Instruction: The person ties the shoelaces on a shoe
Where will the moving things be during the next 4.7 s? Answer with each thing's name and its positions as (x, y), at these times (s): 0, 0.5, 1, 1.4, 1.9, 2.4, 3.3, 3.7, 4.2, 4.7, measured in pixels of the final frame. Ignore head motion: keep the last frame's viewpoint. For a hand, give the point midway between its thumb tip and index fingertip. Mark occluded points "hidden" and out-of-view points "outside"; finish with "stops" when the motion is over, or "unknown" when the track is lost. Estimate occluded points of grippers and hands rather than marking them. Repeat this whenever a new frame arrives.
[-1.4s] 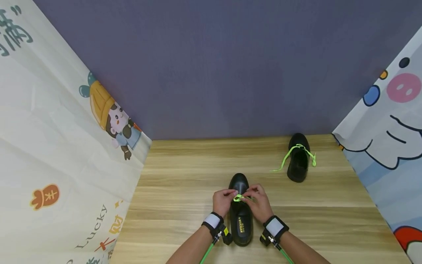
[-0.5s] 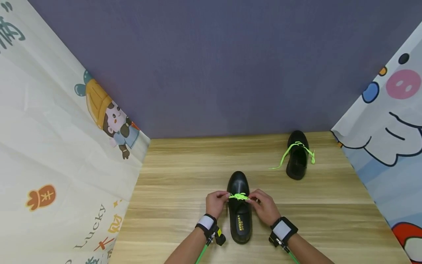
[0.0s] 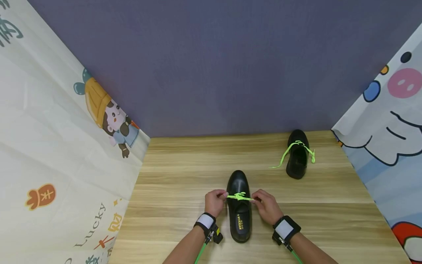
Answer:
left hand: (229, 195) (230, 192) (229, 189) (229, 192) (237, 199) (237, 200) (232, 194) (236, 197) (233, 196) (228, 196)

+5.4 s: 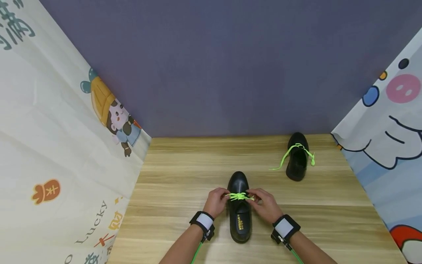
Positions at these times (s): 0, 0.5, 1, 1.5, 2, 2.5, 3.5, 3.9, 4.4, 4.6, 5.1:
black shoe with neon green laces: (239, 206) (239, 206) (240, 206) (239, 206) (239, 206) (238, 203) (215, 182) (203, 173) (191, 166) (187, 163) (184, 159)
left hand: (232, 196) (233, 196) (236, 193) (256, 204) (255, 207) (251, 204) (224, 182) (211, 173) (198, 166) (194, 164) (191, 159)
right hand: (249, 199) (250, 198) (257, 192) (263, 191) (264, 192) (265, 193) (268, 194) stops

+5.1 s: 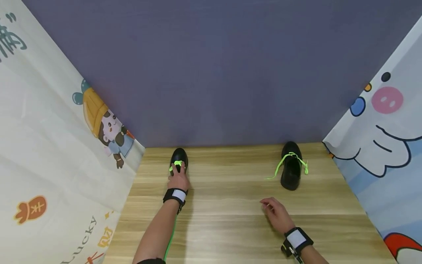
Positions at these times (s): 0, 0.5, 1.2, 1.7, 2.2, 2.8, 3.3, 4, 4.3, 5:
black shoe with neon green laces: (291, 166) (291, 166) (291, 167) (291, 167) (289, 168) (280, 177) (269, 187) (254, 199) (247, 203) (237, 209)
left hand: (185, 169) (193, 174) (210, 197) (212, 200) (213, 202) (215, 201) (217, 200) (220, 200) (223, 202) (231, 206)
right hand: (265, 206) (276, 184) (286, 162) (288, 164) (288, 168) (279, 177) (268, 189) (251, 202) (244, 207) (233, 214)

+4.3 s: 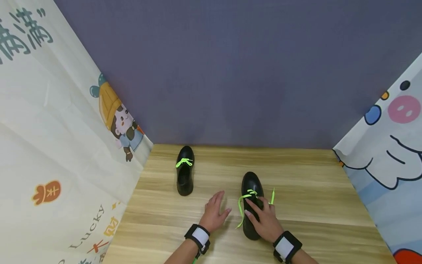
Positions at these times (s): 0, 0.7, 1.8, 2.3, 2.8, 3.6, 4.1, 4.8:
black shoe with neon green laces: (253, 205) (242, 210) stops
left hand: (229, 202) (237, 207) (234, 209) (222, 204) (217, 203) (222, 188) (231, 190) (240, 193)
right hand: (249, 208) (238, 214) (253, 207) (258, 208) (265, 208) (261, 195) (254, 190) (245, 192)

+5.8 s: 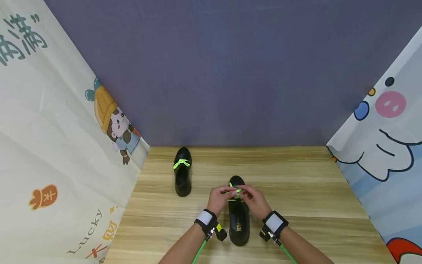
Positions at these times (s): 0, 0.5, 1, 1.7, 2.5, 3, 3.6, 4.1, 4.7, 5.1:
left hand: (239, 192) (239, 194) (240, 195) (237, 195) (238, 196) (226, 197) (216, 201) (212, 202) (213, 203) (216, 201)
right hand: (240, 193) (240, 199) (240, 198) (241, 202) (246, 197) (257, 197) (270, 199) (277, 201) (277, 201) (275, 195)

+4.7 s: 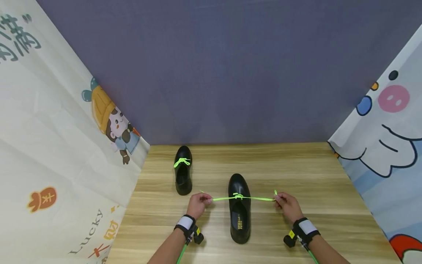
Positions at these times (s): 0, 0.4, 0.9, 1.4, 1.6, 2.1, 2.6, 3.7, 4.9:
left hand: (213, 201) (217, 200) (233, 195) (234, 202) (232, 203) (227, 204) (228, 196) (232, 187) (234, 188)
right hand: (278, 199) (276, 193) (249, 194) (249, 205) (250, 206) (255, 208) (254, 203) (249, 188) (245, 184)

